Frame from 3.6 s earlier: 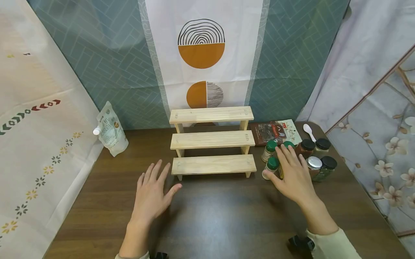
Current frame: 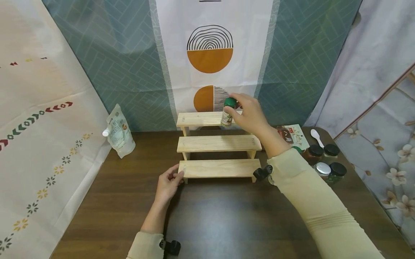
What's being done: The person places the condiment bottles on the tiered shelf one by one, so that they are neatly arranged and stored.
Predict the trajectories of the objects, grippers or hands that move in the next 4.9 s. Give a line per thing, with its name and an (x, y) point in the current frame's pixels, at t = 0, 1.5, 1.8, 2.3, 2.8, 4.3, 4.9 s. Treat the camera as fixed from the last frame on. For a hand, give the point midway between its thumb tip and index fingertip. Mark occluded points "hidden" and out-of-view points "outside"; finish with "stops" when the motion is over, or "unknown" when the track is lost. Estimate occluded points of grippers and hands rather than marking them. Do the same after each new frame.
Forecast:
green-capped shaker with white and green label: (228, 112) (195, 106) (191, 107) stops
right hand: (224, 102) (187, 97) (185, 99) (197, 102) (214, 107) (268, 129) (285, 137)

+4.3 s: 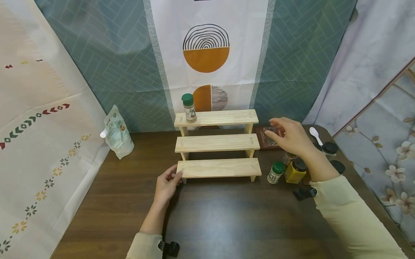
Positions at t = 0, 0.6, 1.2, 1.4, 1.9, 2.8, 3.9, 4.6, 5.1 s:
green-capped shaker with red label: (289, 158) (289, 158) (291, 154) (291, 154) (290, 153) (279, 125) (239, 108) (221, 105) (217, 106)
right hand: (266, 128) (283, 135) (289, 147) (288, 149) (288, 147) (278, 116) (236, 98) (215, 96) (210, 96)

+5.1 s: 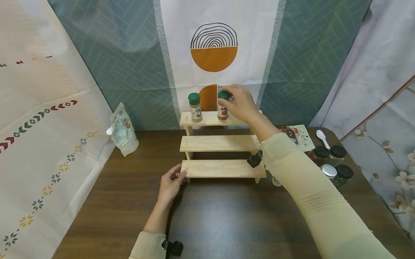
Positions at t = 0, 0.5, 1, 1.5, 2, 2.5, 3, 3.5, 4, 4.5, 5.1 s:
black-lidded jar of red-orange spice: (318, 155) (318, 155) (318, 155) (318, 155) (318, 155) (318, 155) (318, 155) (317, 158) (318, 156) (316, 155) (310, 139)
right hand: (217, 96) (227, 97) (248, 109) (264, 117) (282, 121) (301, 128) (315, 137) (315, 145) (317, 152) (314, 149) (312, 131)

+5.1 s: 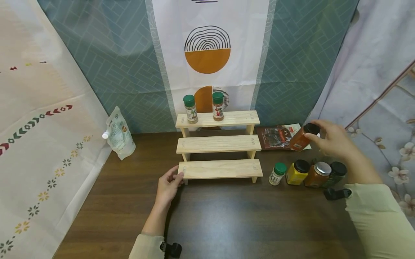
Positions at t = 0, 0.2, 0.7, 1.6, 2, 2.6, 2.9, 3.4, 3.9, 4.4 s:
black-lidded jar of red-orange spice: (303, 137) (300, 130) (288, 120) (257, 106) (249, 105) stops
right hand: (306, 129) (304, 121) (291, 108) (257, 94) (247, 92) (246, 93) (254, 98) (271, 114) (288, 123) (310, 127)

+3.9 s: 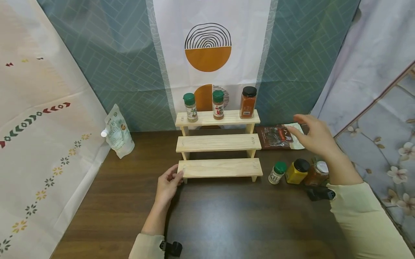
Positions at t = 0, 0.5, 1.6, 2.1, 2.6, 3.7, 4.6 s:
black-lidded jar of beige spice: (329, 151) (329, 151) (328, 153) (326, 153) (327, 145) (275, 134) (243, 133)
right hand: (289, 122) (310, 127) (328, 147) (325, 149) (328, 137) (273, 126) (240, 124)

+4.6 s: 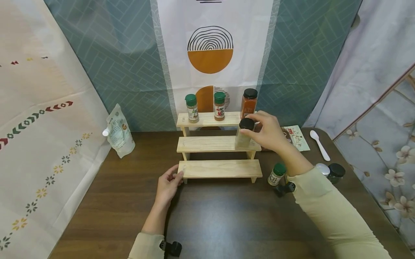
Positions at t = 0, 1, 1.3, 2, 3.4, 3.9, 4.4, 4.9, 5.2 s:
black-lidded jar of beige spice: (244, 134) (215, 133) (207, 133) (193, 134) stops
right hand: (241, 125) (209, 124) (199, 124) (185, 126) (225, 141) (243, 141) (265, 151) (276, 162) (276, 167)

